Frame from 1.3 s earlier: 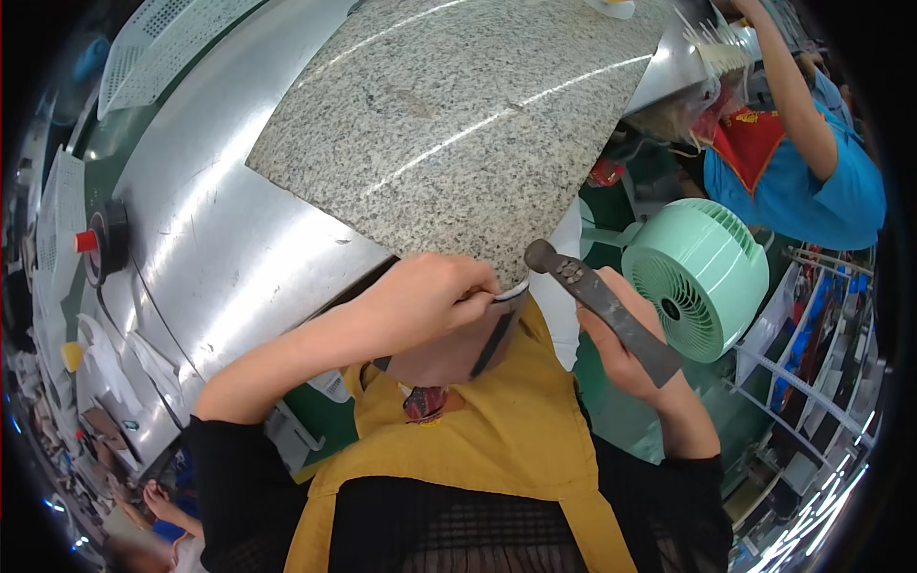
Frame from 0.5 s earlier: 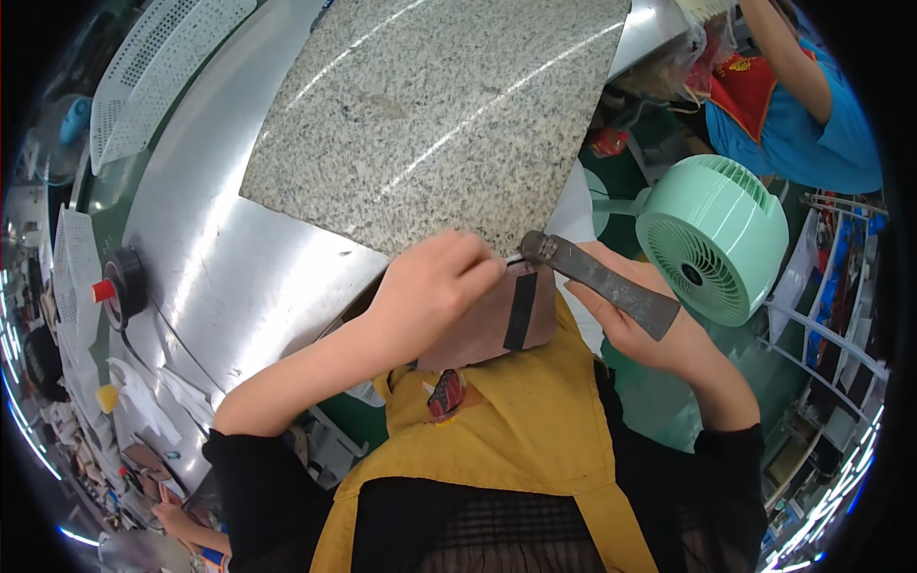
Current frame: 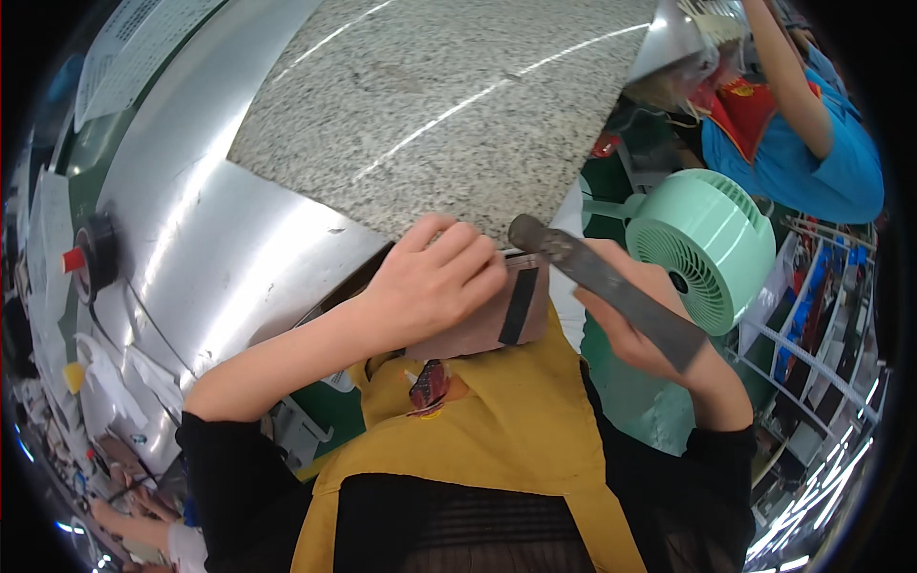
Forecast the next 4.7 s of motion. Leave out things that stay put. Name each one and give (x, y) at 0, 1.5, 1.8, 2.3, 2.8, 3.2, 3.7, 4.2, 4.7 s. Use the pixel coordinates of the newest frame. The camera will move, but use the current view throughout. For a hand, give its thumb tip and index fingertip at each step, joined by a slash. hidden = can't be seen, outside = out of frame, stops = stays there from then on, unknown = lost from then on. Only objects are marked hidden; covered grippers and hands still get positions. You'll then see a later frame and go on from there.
metal hammer with wooden handle: (590, 272) (557, 299) (541, 307) (580, 263) (594, 265) (587, 272) (559, 292) (552, 298) (485, 125)
brown shoe upper with black straps: (484, 312) (473, 320) (468, 327) (470, 328) (488, 316) (492, 311) (489, 317) (487, 320) (500, 304)
left hand: (469, 279)/(493, 260) (455, 277)/(465, 266) (454, 280)/(463, 272) (462, 278)/(467, 268) (491, 254)/(496, 241) (471, 280)/(481, 264) (468, 279)/(484, 259) (462, 291)/(477, 268) (463, 289)/(476, 279)
right hand: (576, 310)/(557, 255) (550, 324)/(531, 270) (545, 305)/(526, 276) (568, 292)/(556, 265) (580, 285)/(570, 251) (578, 287)/(560, 252) (556, 303)/(537, 259) (555, 312)/(530, 261) (499, 163)/(508, 126)

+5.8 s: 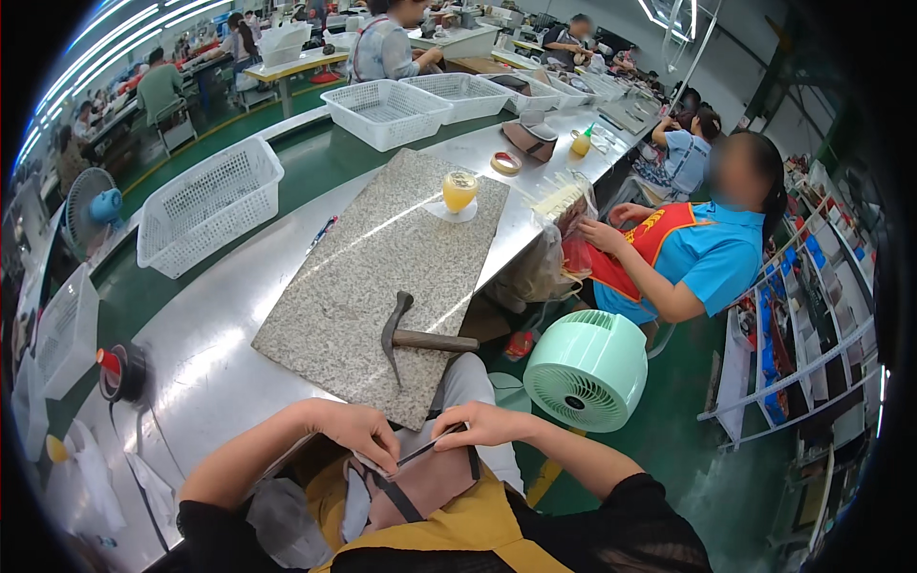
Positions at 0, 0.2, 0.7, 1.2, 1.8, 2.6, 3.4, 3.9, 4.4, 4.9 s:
metal hammer with wooden handle: (394, 337) (394, 337) (394, 337) (394, 337) (390, 340) (468, 385) (460, 378) (453, 399) (455, 387) (453, 394)
brown shoe upper with black straps: (418, 480) (420, 472) (418, 448) (411, 440) (404, 444) (411, 448) stops
left hand: (391, 472)/(392, 474) (395, 462)/(396, 467) (400, 435)/(394, 431) (400, 419)/(399, 414) (399, 415)/(407, 407) (405, 416)/(414, 404) (401, 425)/(422, 403) (402, 425)/(418, 405) (406, 429)/(415, 409) (399, 428)/(409, 413)
right hand: (439, 447)/(434, 443) (437, 438)/(435, 434) (434, 413)/(437, 403) (432, 402)/(436, 396) (436, 350)/(440, 335) (466, 399)/(451, 382) (463, 393)/(449, 384) (459, 411)/(443, 390) stops

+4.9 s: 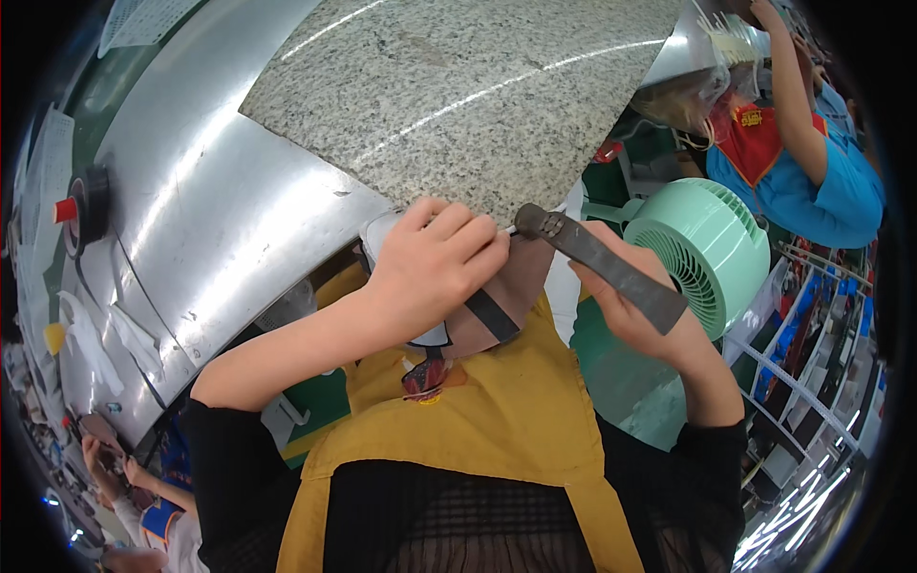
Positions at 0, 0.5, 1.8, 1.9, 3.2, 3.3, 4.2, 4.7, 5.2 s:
metal hammer with wooden handle: (590, 255) (567, 275) (571, 261) (575, 261) (514, 129) (514, 129) (514, 129) (514, 129) (619, 204)
brown shoe upper with black straps: (487, 298) (482, 300) (479, 301) (478, 301) (466, 349) (470, 351) (498, 304) (500, 289) (506, 293)
left hand: (473, 259)/(496, 241) (470, 261)/(490, 243) (453, 263)/(467, 251) (453, 264)/(469, 252) (458, 308)/(457, 300) (465, 316)/(464, 302) (490, 262)/(482, 255) (488, 252)/(497, 240) (487, 269)/(496, 256)
right hand: (577, 278)/(564, 236) (565, 293)/(554, 243) (555, 294)/(537, 246) (557, 292)/(539, 246) (502, 316)/(499, 282) (506, 324)/(504, 295) (541, 257)/(543, 238) (565, 213)/(572, 199) (601, 241)/(593, 212)

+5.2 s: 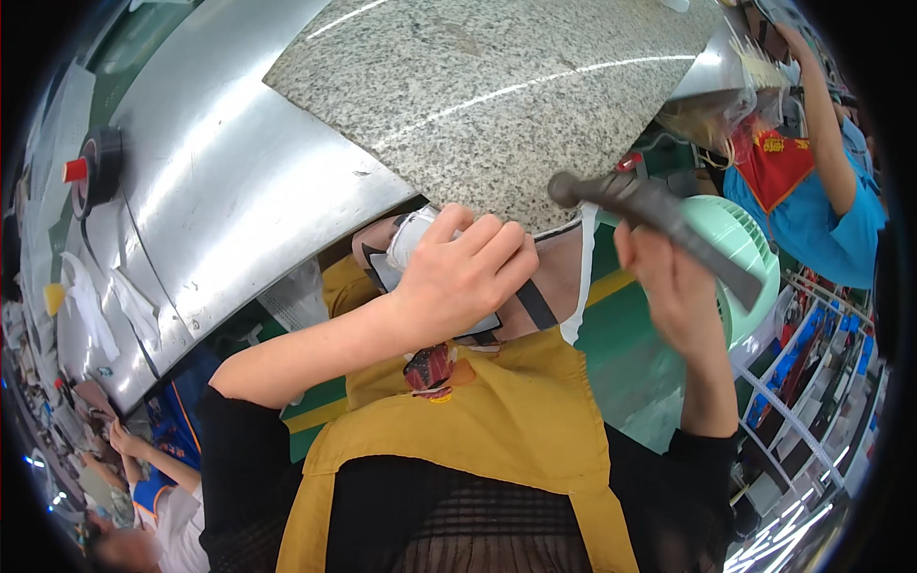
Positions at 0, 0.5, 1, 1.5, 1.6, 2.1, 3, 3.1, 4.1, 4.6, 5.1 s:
metal hammer with wooden handle: (645, 209) (593, 274) (602, 272) (591, 284) (591, 284) (583, 282) (573, 289) (570, 285) (602, 258) (562, 104) (586, 81)
brown shoe upper with black straps: (519, 289) (507, 294) (511, 299) (512, 294) (512, 294) (513, 295) (484, 257) (478, 249) (481, 230) (465, 210) (345, 225)
left hand: (502, 263)/(512, 250) (493, 261)/(509, 242) (487, 269)/(515, 247) (488, 262)/(502, 244) (483, 265)/(503, 250) (480, 269)/(497, 258) (512, 330)/(524, 288) (514, 333)/(522, 285) (506, 321)/(525, 279) (477, 314)/(511, 284) (267, 393)/(289, 362)
right hand: (621, 245)/(615, 215) (584, 280)/(572, 247) (591, 282)/(577, 249) (569, 306)/(572, 252) (568, 306)/(570, 250) (578, 307)/(555, 250) (560, 300)/(562, 266) (562, 300)/(561, 267) (578, 274)/(559, 234) (566, 117)/(580, 102) (465, 326)/(443, 266)

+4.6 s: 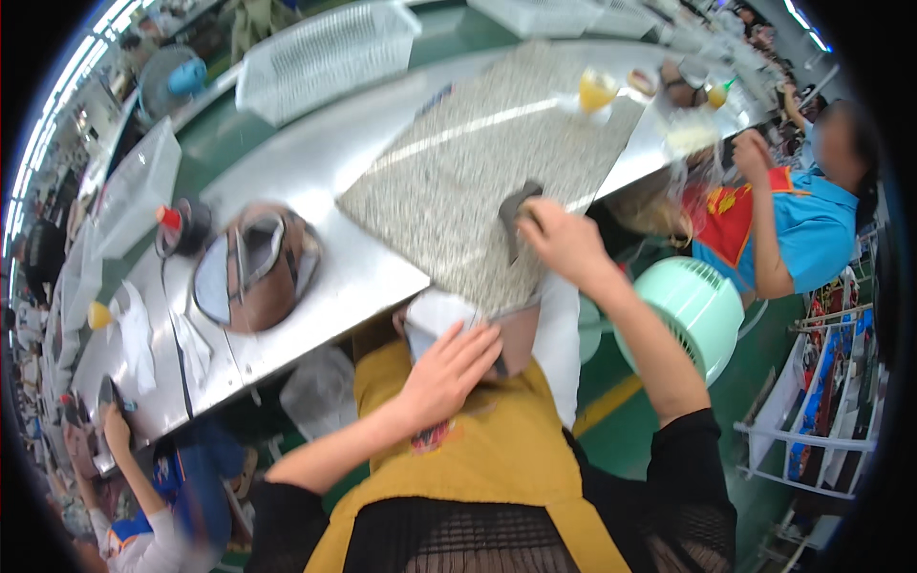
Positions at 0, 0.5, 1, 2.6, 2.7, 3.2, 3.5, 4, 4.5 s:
metal hammer with wooden handle: (513, 215) (518, 194) (518, 194) (531, 153) (534, 149) (533, 132) stops
brown shoe upper with black straps: (473, 332) (372, 338) (432, 280) outside outside outside outside outside hidden
brown shoe upper with black straps: (255, 268) (255, 268) (255, 268) (397, 175) (413, 175) (454, 219) stops
yellow glue bottle: (596, 90) (596, 90) (596, 90) (596, 90) (596, 90) (593, 91) (583, 94) (650, 114) (609, 147)
left hand: (475, 373)/(496, 343) (316, 384)/(343, 348) (343, 305)/(350, 255) (333, 223)/(353, 203) (346, 223)/(367, 210) (432, 111)/(462, 113) (539, 103)/(553, 107) (541, 107)/(553, 112) (483, 195)/(479, 166)
right hand: (519, 224)/(529, 214) (455, 334)/(443, 312) (532, 276)/(514, 247) (558, 169)/(549, 144) (560, 166)/(552, 142) (592, 98)/(594, 71) (571, 95)/(585, 64) (649, 96)/(654, 97) (616, 143)/(611, 109)

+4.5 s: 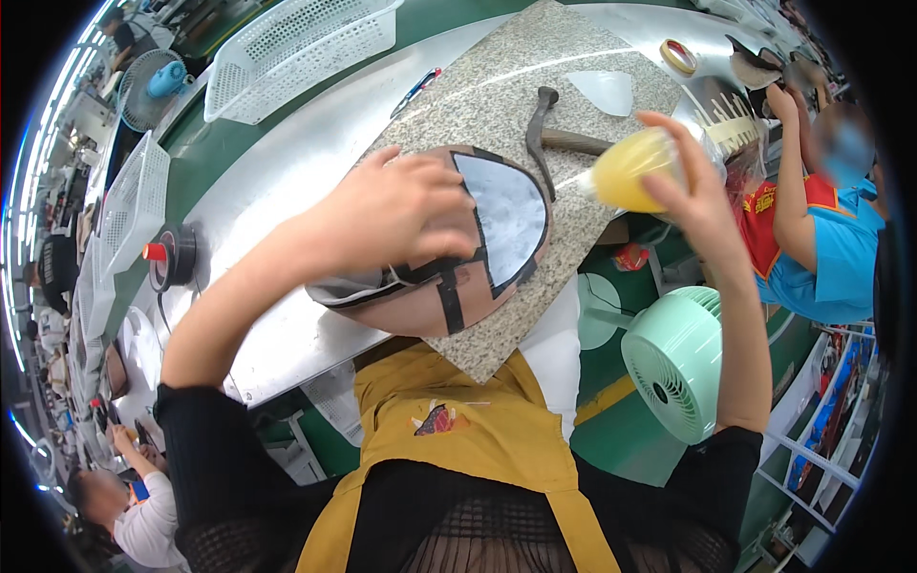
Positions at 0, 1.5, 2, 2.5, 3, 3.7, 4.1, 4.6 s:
brown shoe upper with black straps: (437, 244) (466, 237) (464, 234) (461, 231) (461, 232) (460, 231) (458, 233) (443, 234)
yellow glue bottle: (635, 172) (557, 179) (507, 148) (504, 162) (542, 216) (553, 226) (541, 212) (485, 139)
left hand: (465, 239)/(464, 192) (462, 259)/(464, 211) (461, 257)/(464, 208) (462, 256)/(462, 206) (460, 257)/(462, 207) (461, 258)/(464, 207) (458, 261)/(463, 209) (450, 265)/(454, 214)
right hand: (642, 178)/(641, 119) (538, 206)/(528, 147) (490, 170)/(490, 112) (485, 191)/(482, 124) (517, 237)/(517, 170) (528, 244)/(533, 180) (512, 230)/(521, 162) (466, 161)/(480, 100)

